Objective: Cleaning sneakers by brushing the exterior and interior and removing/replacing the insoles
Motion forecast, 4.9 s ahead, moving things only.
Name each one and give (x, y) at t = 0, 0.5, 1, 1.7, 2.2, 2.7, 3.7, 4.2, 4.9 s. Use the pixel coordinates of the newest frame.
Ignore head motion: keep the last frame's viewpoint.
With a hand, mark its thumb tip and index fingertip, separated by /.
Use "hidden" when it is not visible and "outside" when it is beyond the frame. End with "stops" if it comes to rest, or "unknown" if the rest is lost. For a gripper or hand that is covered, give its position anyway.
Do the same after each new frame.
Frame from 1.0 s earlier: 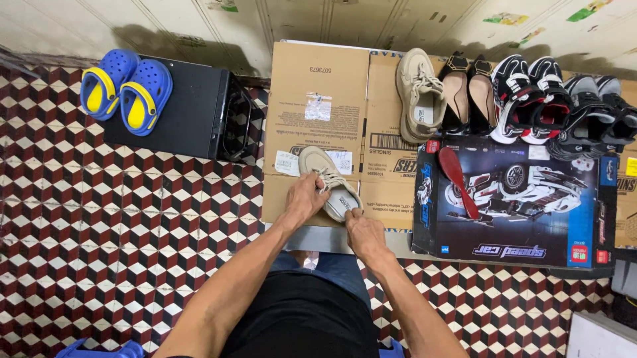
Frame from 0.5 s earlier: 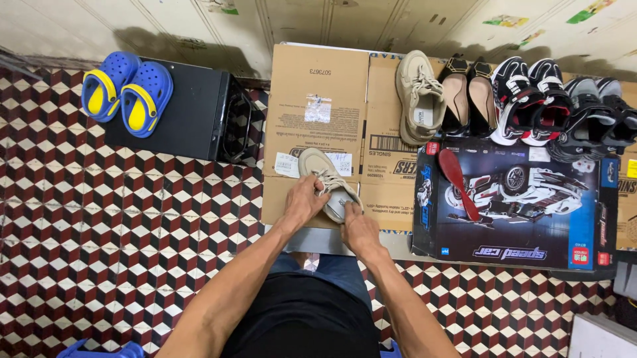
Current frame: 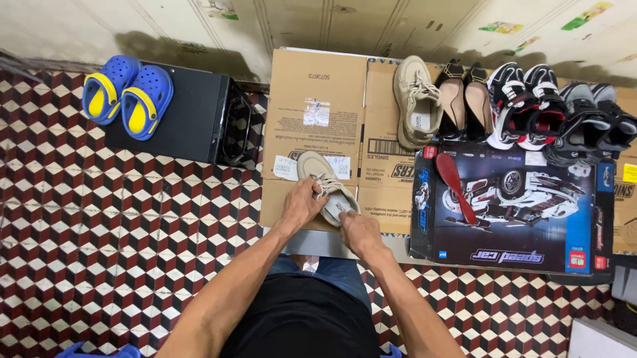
beige lace-up sneaker: (326, 187) (326, 187) (330, 183) (326, 180) (329, 179) (344, 153) (375, 85) (381, 91) (381, 91)
left hand: (327, 199)/(316, 192) (322, 198)/(314, 189) (314, 211)/(299, 197) (303, 197)/(295, 195) (325, 185)/(328, 192) (350, 189)/(351, 190) (388, 118)/(391, 102) (363, 186)/(358, 170) (206, 288)/(207, 272)
right hand: (347, 231)/(343, 218) (345, 235)/(341, 227) (331, 228)/(336, 216) (337, 185)/(343, 188) (329, 201)/(340, 202) (362, 172)/(364, 171) (403, 109)/(408, 92) (384, 183)/(399, 163) (237, 266)/(248, 228)

